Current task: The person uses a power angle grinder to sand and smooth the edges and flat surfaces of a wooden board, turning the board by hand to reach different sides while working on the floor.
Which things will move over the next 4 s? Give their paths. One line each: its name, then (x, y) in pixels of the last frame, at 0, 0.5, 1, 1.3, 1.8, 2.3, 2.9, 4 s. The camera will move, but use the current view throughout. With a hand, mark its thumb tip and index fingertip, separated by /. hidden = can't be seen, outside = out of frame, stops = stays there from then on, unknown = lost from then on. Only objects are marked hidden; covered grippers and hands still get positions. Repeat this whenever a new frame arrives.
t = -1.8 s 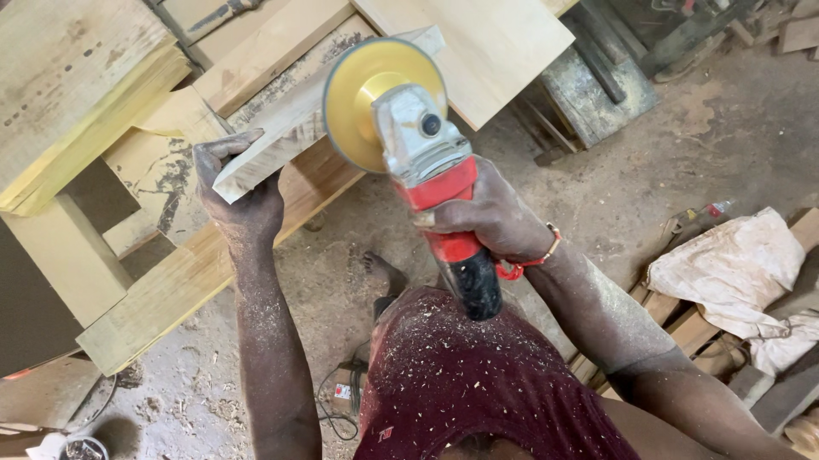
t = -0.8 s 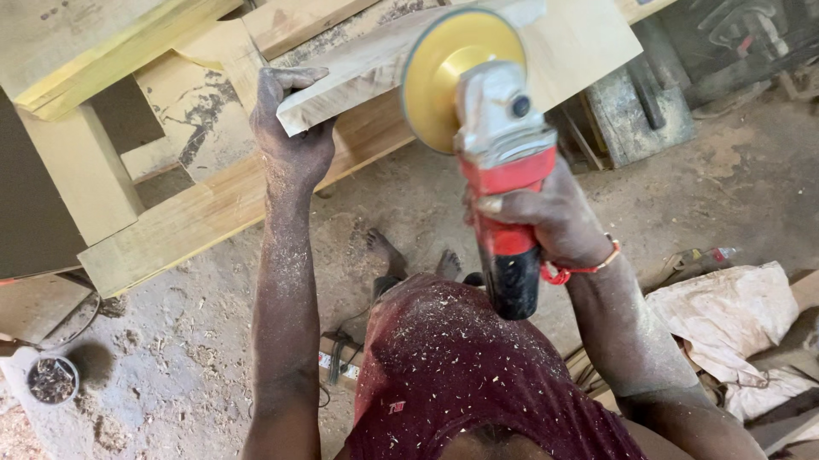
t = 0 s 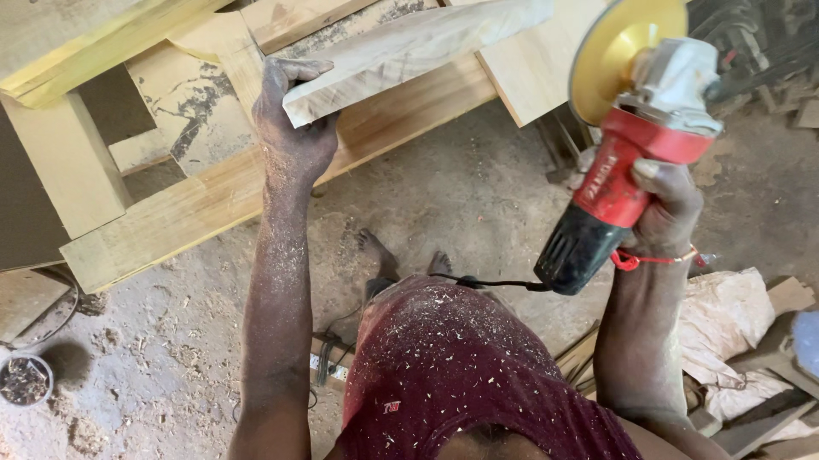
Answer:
red angle grinder with yellow disc: (640, 143) (665, 212) (641, 208) (640, 196) (620, 179) (644, 152) (656, 97) (365, 173)
wooden board with dark knots: (416, 54) outside outside outside outside (325, 67) (335, 172) (371, 172)
left hand: (336, 94)/(312, 73) outside outside outside unknown
right hand: (638, 172)/(614, 131) (670, 237)/(655, 195) (649, 225)/(644, 190) (645, 207)/(638, 175) (625, 186)/(613, 162) (645, 170)/(630, 145) (661, 122)/(631, 102) (350, 167)/(351, 178)

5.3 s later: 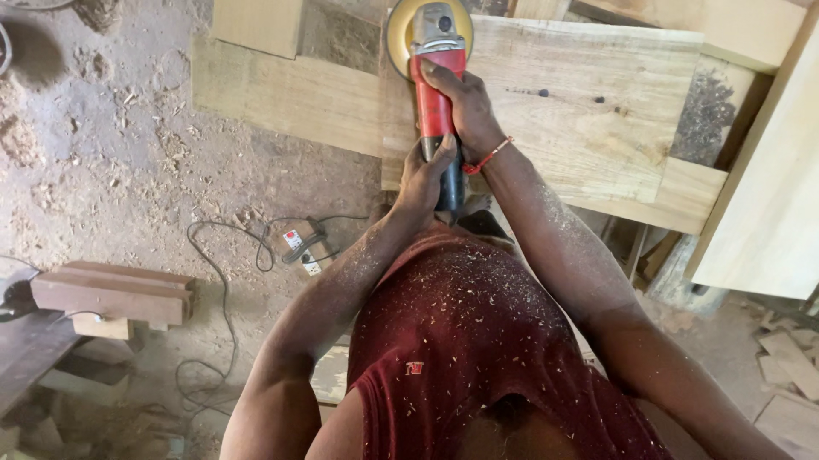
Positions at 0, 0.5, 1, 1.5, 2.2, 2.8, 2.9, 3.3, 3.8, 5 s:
red angle grinder with yellow disc: (436, 89) (502, 94) (595, 111) (593, 113) (582, 102) (584, 100) (578, 101) (581, 104) (571, 122) (559, 147)
left hand: (450, 141)/(450, 145) (510, 149)/(500, 152) (590, 155)/(571, 161) (586, 159)/(563, 164) (572, 151)/(552, 160) (577, 147)/(553, 155) (572, 148)/(549, 156) (573, 149)/(549, 155) (560, 167)/(536, 170) (543, 194)/(526, 192)
right hand: (430, 66)/(421, 82) (510, 70)/(490, 88) (618, 84)/(582, 96) (616, 91)/(585, 96) (596, 84)/(565, 86) (598, 80)/(567, 83) (590, 80)/(561, 82) (599, 83)/(569, 85) (590, 105)/(560, 99) (574, 135)/(558, 127)

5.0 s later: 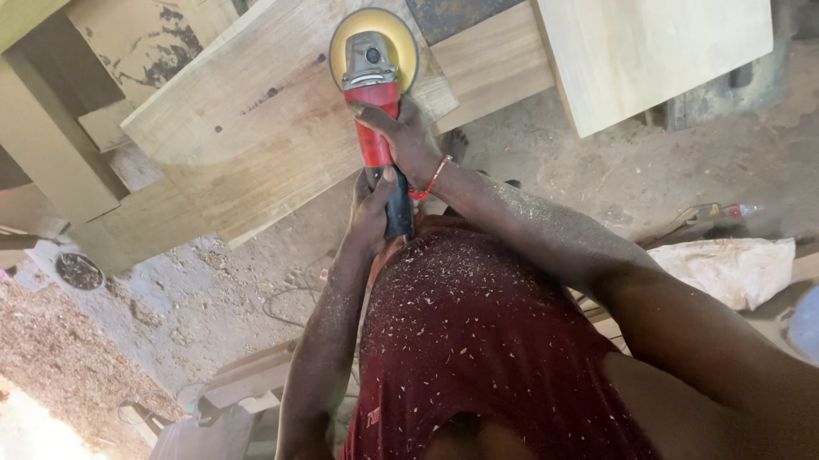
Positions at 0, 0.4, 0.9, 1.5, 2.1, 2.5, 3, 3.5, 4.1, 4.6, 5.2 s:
red angle grinder with yellow disc: (375, 118) (388, 123) (412, 122) (418, 126) (427, 126) (424, 109) (358, 164) (295, 196) (307, 196) (345, 177) (408, 135)
left hand: (390, 169)/(399, 165) (405, 170)/(408, 169) (424, 173)/(426, 169) (429, 178)/(430, 176) (436, 174)/(437, 173) (442, 148)/(446, 152) (389, 202)/(398, 192) (331, 226)/(348, 217) (349, 227)/(362, 215) (383, 219)/(392, 201) (439, 184)/(444, 177)
right hand: (356, 110)/(361, 102) (378, 111)/(379, 110) (408, 108)/(402, 110) (414, 113)/(409, 116) (422, 110)/(417, 110) (418, 84)/(408, 96) (339, 160)/(343, 158) (274, 203)/(282, 197) (287, 209)/(298, 189) (326, 185)/(333, 174) (394, 126)/(390, 133)

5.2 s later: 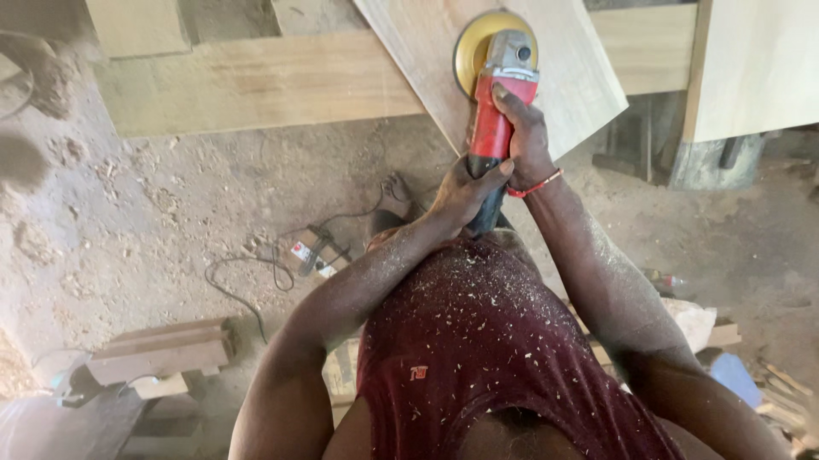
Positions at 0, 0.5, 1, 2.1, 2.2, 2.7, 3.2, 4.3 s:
red angle grinder with yellow disc: (499, 109) (530, 102) (541, 97) outside outside outside outside outside
wooden board with dark knots: (473, 51) (463, 16) (490, 7) outside outside outside outside outside
left hand: (510, 167)/(498, 166) (461, 157)/(460, 177) (512, 137)/(532, 159) (487, 22)/(479, 37) (485, 11)/(476, 29) outside outside (491, 9)/outside
right hand: (501, 92)/(482, 99) (538, 73)/(515, 83) (546, 66)/(526, 79) outside outside outside outside outside

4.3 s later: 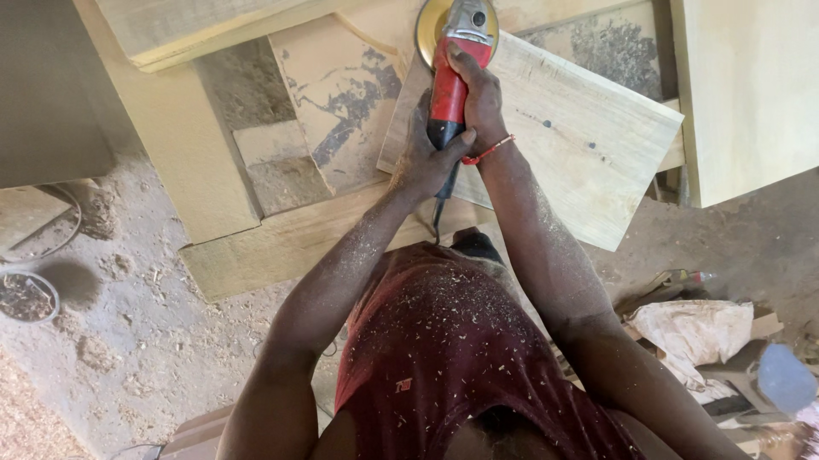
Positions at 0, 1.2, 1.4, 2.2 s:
red angle grinder with yellow disc: (456, 77) (544, 121) (547, 125) (465, 85)
left hand: (475, 136)/(436, 89) (554, 182)/(514, 125) (553, 185)/(514, 123) (484, 143)/(435, 96)
right hand: (459, 53)/(445, 60) (558, 101)/(535, 102) (560, 104)/(536, 102) (468, 56)/(448, 65)

